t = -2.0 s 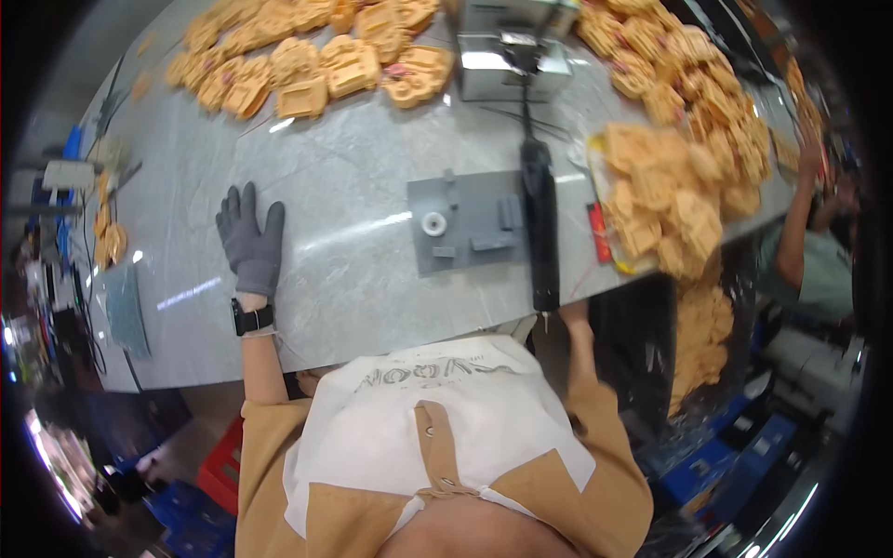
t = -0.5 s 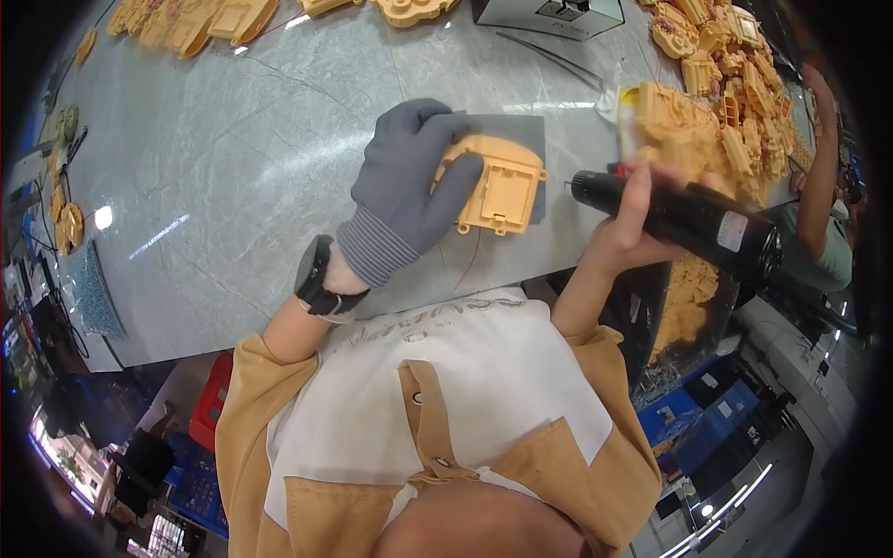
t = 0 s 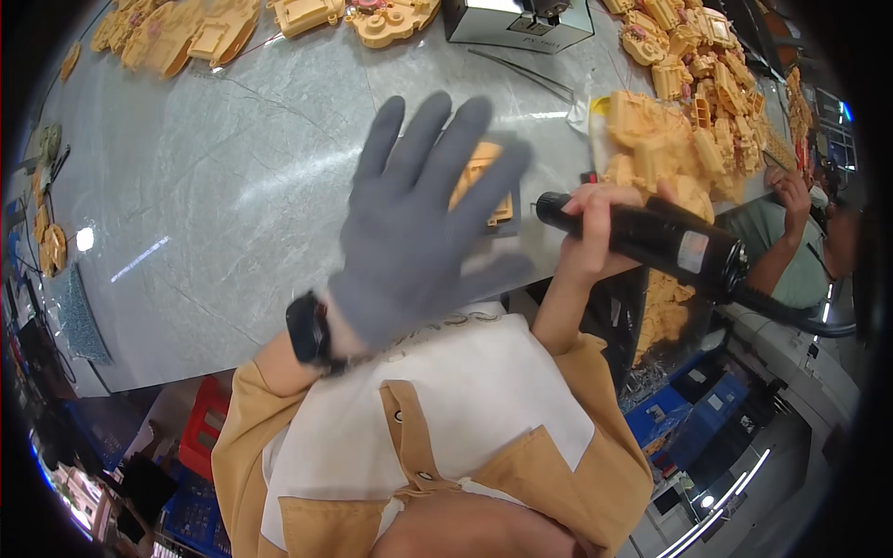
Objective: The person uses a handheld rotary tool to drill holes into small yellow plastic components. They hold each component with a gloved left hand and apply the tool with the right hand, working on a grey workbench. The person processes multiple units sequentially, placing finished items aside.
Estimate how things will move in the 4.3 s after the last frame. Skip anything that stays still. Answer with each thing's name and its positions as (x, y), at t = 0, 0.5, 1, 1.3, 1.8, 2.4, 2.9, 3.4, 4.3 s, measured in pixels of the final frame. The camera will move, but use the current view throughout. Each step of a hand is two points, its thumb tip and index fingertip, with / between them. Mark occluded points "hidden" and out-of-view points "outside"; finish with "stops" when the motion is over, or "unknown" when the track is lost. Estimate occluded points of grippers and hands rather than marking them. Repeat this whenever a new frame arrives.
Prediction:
black electric screwdriver: (645, 237) (721, 30) (707, 74) (670, 207) (634, 227) (631, 221) (652, 239) (657, 214) (634, 211)
yellow plastic housing: (481, 186) (420, 184) (415, 169) (410, 167) (390, 172) (393, 173) (390, 176) (410, 168) (416, 168)
left hand: (496, 245)/(504, 153) (436, 219)/(400, 135) (420, 219)/(382, 136) (417, 221)/(377, 139) (429, 238)/(387, 216) (419, 237)/(397, 229) (431, 239)/(398, 180) (415, 217)/(387, 149) (414, 219)/(391, 153)
right hand: (593, 193)/(652, 181) outside (634, 1)/outside (627, 199)/(700, 78) (630, 261)/(742, 133) (611, 255)/(688, 95) (637, 271)/(725, 139) (570, 211)/(656, 103) (454, 198)/(548, 118)

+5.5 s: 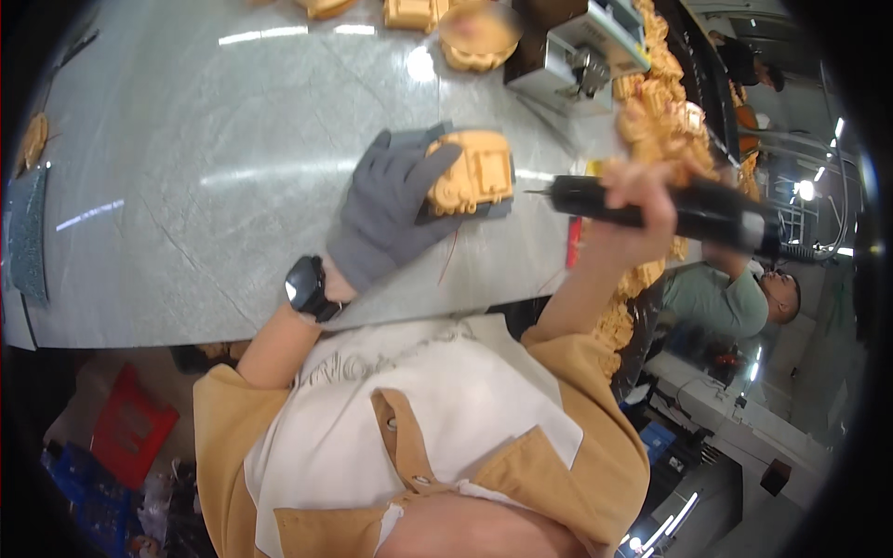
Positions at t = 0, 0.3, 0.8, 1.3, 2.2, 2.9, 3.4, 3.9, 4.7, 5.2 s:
black electric screwdriver: (667, 209) (711, 103) (714, 132) (706, 141) (684, 106) (687, 113) (703, 138) (677, 81) (681, 94) (686, 105)
yellow plastic housing: (469, 172) (463, 169) (452, 175) (446, 177) (435, 175) (433, 180) (445, 174) (489, 158) stops
left hand: (453, 214)/(455, 149) (450, 214)/(445, 143) (446, 216)/(443, 142) (440, 218)/(442, 147) (434, 218)/(428, 141) (433, 219)/(432, 150) (441, 210)/(404, 128) (501, 157)/(489, 124) (490, 159)/(480, 144) (493, 169)/(484, 153)
right hand: (658, 186)/(685, 154) (688, 60)/(715, 67) (693, 89)/(718, 93) (685, 102)/(705, 107) (671, 79)/(684, 81) (679, 83)/(690, 89) (702, 125)/(709, 106) (709, 75)/(703, 69) (701, 84)/(693, 70) (702, 97)/(706, 63)

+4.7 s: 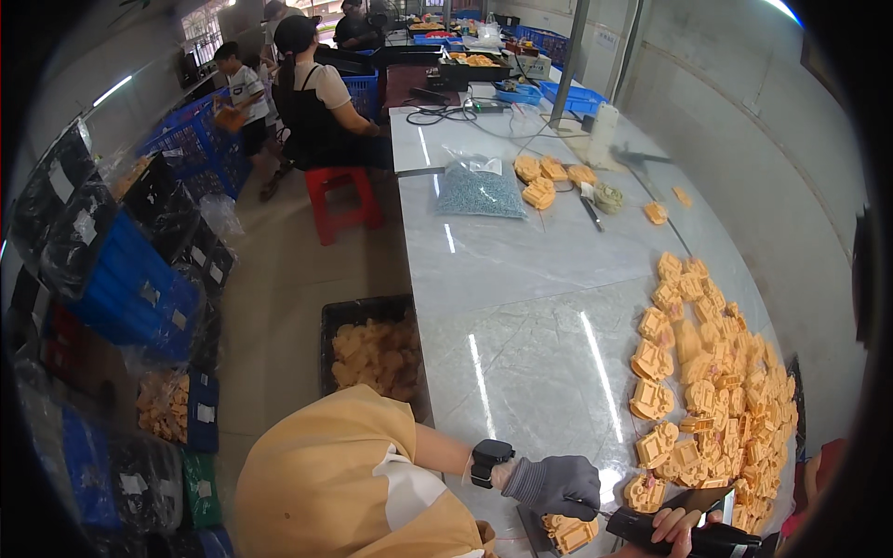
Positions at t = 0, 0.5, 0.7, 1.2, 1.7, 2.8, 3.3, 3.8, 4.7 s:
black electric screwdriver: (679, 536) (677, 542) (679, 553) (652, 548) outside (603, 551) (609, 547) (598, 539) outside
left hand: (582, 517)/(586, 510) (579, 519)/(583, 513) (581, 522)/(587, 515) (563, 532)/(596, 515) (530, 527)/(585, 509) (534, 532)/(584, 513) (537, 534)/(586, 515) (542, 535)/(583, 515) (532, 529)/(578, 509)
right hand: (692, 534)/(696, 530) (686, 540)/(705, 530) (685, 548)/(714, 528) outside/(704, 537) outside (587, 539)/(634, 541) (590, 542)/(644, 531) (584, 544)/(628, 526) outside

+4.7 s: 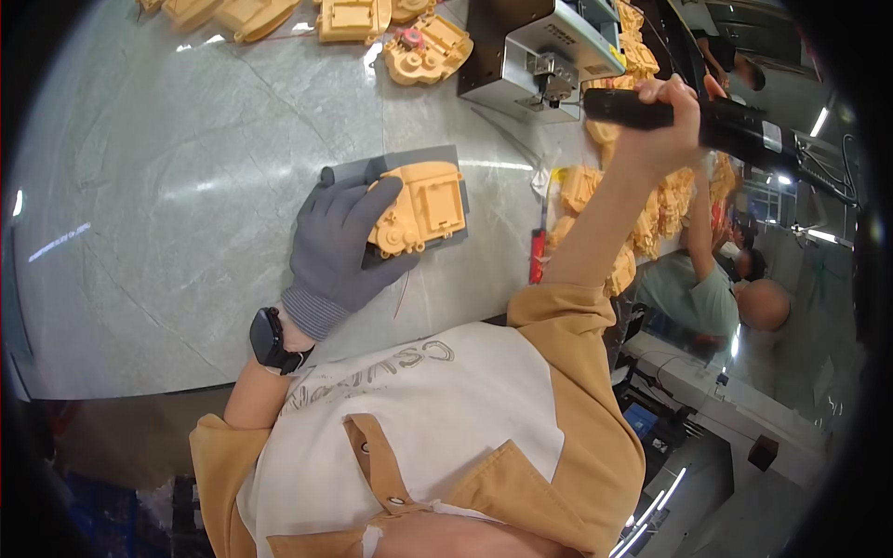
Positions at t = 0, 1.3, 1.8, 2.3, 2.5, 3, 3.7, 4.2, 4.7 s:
black electric screwdriver: (691, 123) (612, 248) (571, 282) (570, 275) (567, 277) (554, 292) (574, 240) (566, 198) (534, 184)
left hand: (402, 258)/(392, 187) (402, 262)/(382, 185) (408, 291)/(408, 251) (402, 282)/(402, 264) (403, 282)/(398, 265) (401, 278)/(401, 264) (408, 267)/(366, 188) (397, 253)/(369, 187) (396, 252)/(371, 189)
right hand: (672, 85)/(702, 79) (611, 232)/(647, 199) (614, 292)/(659, 210) (613, 285)/(655, 205) (605, 287)/(653, 205) (566, 297)/(635, 204) (605, 243)/(663, 160) (545, 168)/(609, 91) (509, 158)/(569, 75)

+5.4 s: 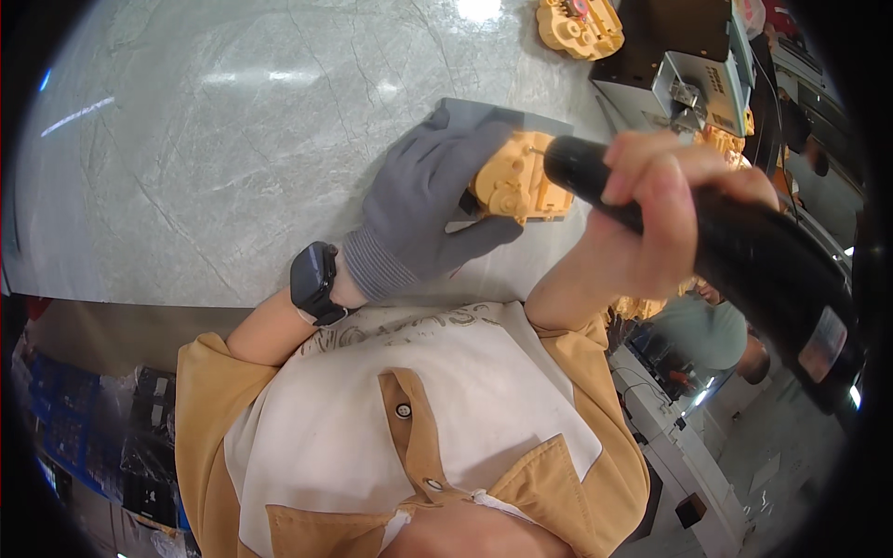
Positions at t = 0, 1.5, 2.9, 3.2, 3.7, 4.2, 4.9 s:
black electric screwdriver: (705, 234) (654, 279) (653, 278) (655, 277) stops
yellow plastic housing with pink gear: (580, 28) (580, 28) (469, 267) (460, 265) (472, 262) (443, 213) (547, 195)
left hand: (502, 222)/(505, 135) (92, 260)/(36, 249) (455, 301)/(480, 208) (444, 284)/(466, 188) (449, 298)/(474, 204) (428, 258)/(492, 194) (506, 209)/(600, 157)
right hand: (673, 176)/(744, 139) (622, 228)/(663, 226) (639, 230)/(674, 230) (638, 226)/(674, 228) stops

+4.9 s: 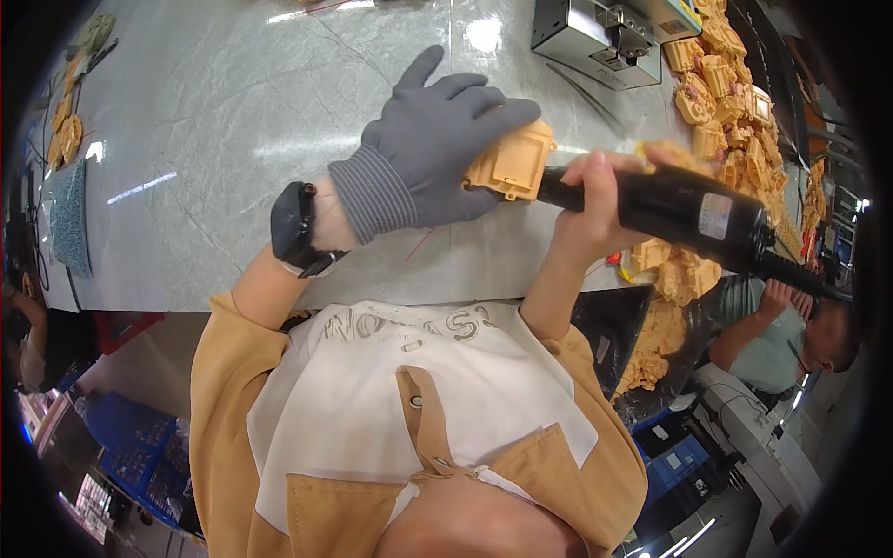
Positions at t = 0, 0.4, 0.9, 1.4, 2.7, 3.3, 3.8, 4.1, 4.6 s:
black electric screwdriver: (659, 208) (655, 207) (669, 223) (653, 433) (739, 92) (677, 214) (672, 197) (666, 184) (645, 179)
yellow plastic housing with pink gear: (505, 158) (493, 146) (493, 141) (480, 144) (488, 147) (483, 144) (491, 144) stops
left hand: (475, 183)/(534, 102) (483, 181)/(521, 96) (507, 190)/(533, 105) (478, 184)/(492, 101) (468, 189)/(481, 101) (467, 192)/(477, 98) (464, 193)/(479, 100) (470, 194)/(482, 102) (471, 199)/(484, 104)
right hand: (596, 152)/(650, 144) (601, 153)/(653, 147) (636, 195)/(693, 173) (651, 557)/(679, 537) (718, 46)/(751, 48) (650, 191)/(713, 130) (628, 157)/(697, 111) (623, 147)/(696, 108) (613, 162)/(678, 118)

